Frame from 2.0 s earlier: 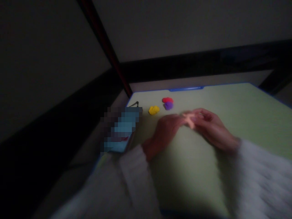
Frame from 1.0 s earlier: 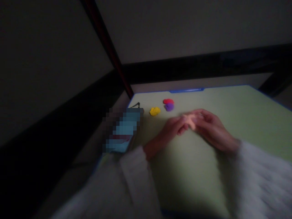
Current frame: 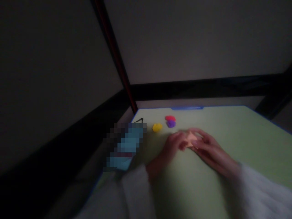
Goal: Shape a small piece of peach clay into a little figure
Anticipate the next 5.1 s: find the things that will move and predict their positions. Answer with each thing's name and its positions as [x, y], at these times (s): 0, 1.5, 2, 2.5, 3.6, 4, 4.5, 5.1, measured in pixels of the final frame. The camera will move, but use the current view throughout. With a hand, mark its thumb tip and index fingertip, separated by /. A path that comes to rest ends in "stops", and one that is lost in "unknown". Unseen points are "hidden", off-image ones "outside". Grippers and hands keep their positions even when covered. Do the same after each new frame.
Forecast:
peach clay figure: [191, 138] [192, 139] [192, 136] [193, 146] [193, 147] [192, 143] [193, 143] [192, 145]
left hand: [185, 135]/[184, 143] [192, 140]/[189, 147] [185, 135]/[183, 143] [188, 139]/[187, 148] [190, 146]/[193, 154] [183, 135]/[184, 145] [189, 142]/[186, 151] [189, 147]/[192, 153]

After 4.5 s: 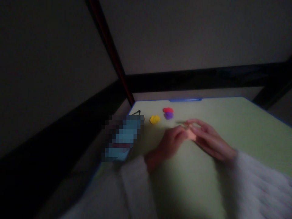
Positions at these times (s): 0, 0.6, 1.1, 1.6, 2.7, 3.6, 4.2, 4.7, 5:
peach clay figure: [191, 134] [190, 136] [190, 133] [187, 130] stops
left hand: [187, 133]/[184, 141] [186, 138]/[189, 144] [187, 131]/[184, 135] [187, 135]/[185, 129] [186, 133]/[182, 134] [187, 133]/[183, 134] [183, 127]/[182, 132] stops
right hand: [190, 129]/[188, 123] [191, 133]/[188, 125] [191, 130]/[189, 128] [190, 133]/[188, 125] [189, 133]/[190, 122] [187, 136]/[191, 122] [185, 136]/[189, 123] [185, 134]/[189, 123] [186, 132]/[190, 121]

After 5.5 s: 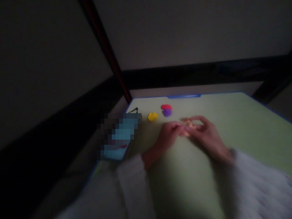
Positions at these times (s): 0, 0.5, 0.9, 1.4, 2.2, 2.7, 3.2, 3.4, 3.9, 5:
left hand: [185, 127]/[187, 131] [184, 127]/[185, 130] [179, 124]/[181, 128] [182, 125]/[182, 130] [182, 136]/[183, 136] [184, 134]/[184, 133] [185, 131]/[184, 136] [185, 132]/[184, 138] [183, 125]/[183, 131] [183, 127]/[184, 125]

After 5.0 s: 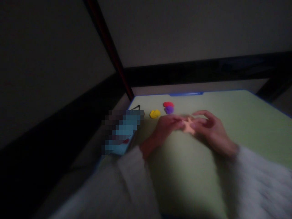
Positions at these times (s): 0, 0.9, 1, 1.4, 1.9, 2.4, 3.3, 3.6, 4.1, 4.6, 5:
peach clay figure: [188, 126] [189, 127] [189, 127] [190, 127] [190, 130] [188, 127] [187, 125] [187, 126] [186, 124] [191, 129] [191, 133]
left hand: [184, 124]/[185, 122] [187, 127]/[185, 127] [186, 126]/[185, 126] [188, 128]/[184, 127] [188, 130]/[186, 130] [186, 125]/[181, 132] [183, 124]/[181, 133] [182, 124]/[181, 133] [184, 122]/[183, 131] [181, 119]/[181, 128] [187, 128]/[186, 135]
right hand: [189, 126]/[193, 115] [190, 125]/[193, 120] [191, 124]/[192, 121] [190, 126]/[192, 121] [190, 127]/[192, 122] [188, 126]/[191, 123] [186, 124]/[191, 120] [186, 123]/[191, 120] [185, 125]/[189, 122] [190, 123]/[188, 121] [187, 125]/[186, 120]

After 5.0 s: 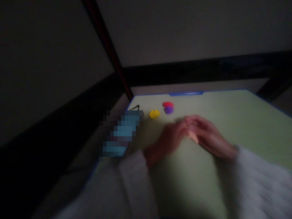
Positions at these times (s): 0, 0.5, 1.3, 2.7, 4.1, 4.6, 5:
peach clay figure: [192, 134] [191, 129] [189, 128] stops
left hand: [188, 129]/[186, 137] [183, 121]/[182, 132] [189, 125]/[190, 134] [187, 127]/[186, 124] [189, 126]/[185, 128] [189, 127]/[184, 130] [185, 127]/[181, 132]
right hand: [188, 127]/[187, 122] [191, 123]/[191, 120] [191, 121]/[192, 118] [190, 125]/[188, 128] [190, 124]/[187, 123] [189, 125]/[187, 124] [189, 124]/[184, 121]

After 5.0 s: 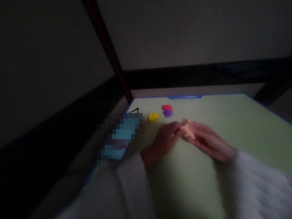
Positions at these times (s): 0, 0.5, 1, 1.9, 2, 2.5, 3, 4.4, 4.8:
left hand: [184, 130]/[180, 135] [176, 120]/[178, 133] [179, 122]/[178, 133] [183, 126]/[179, 135] [182, 125]/[179, 135] [183, 125]/[180, 134] [183, 129]/[182, 134] [186, 127]/[181, 134] [176, 119]/[181, 127]
right hand: [188, 127]/[183, 124] [191, 125]/[188, 124] [189, 125]/[188, 126] [188, 127]/[187, 126] [189, 126]/[187, 127] [189, 126]/[187, 127] [190, 126]/[188, 127] [186, 128]/[185, 128] [190, 126]/[189, 121]

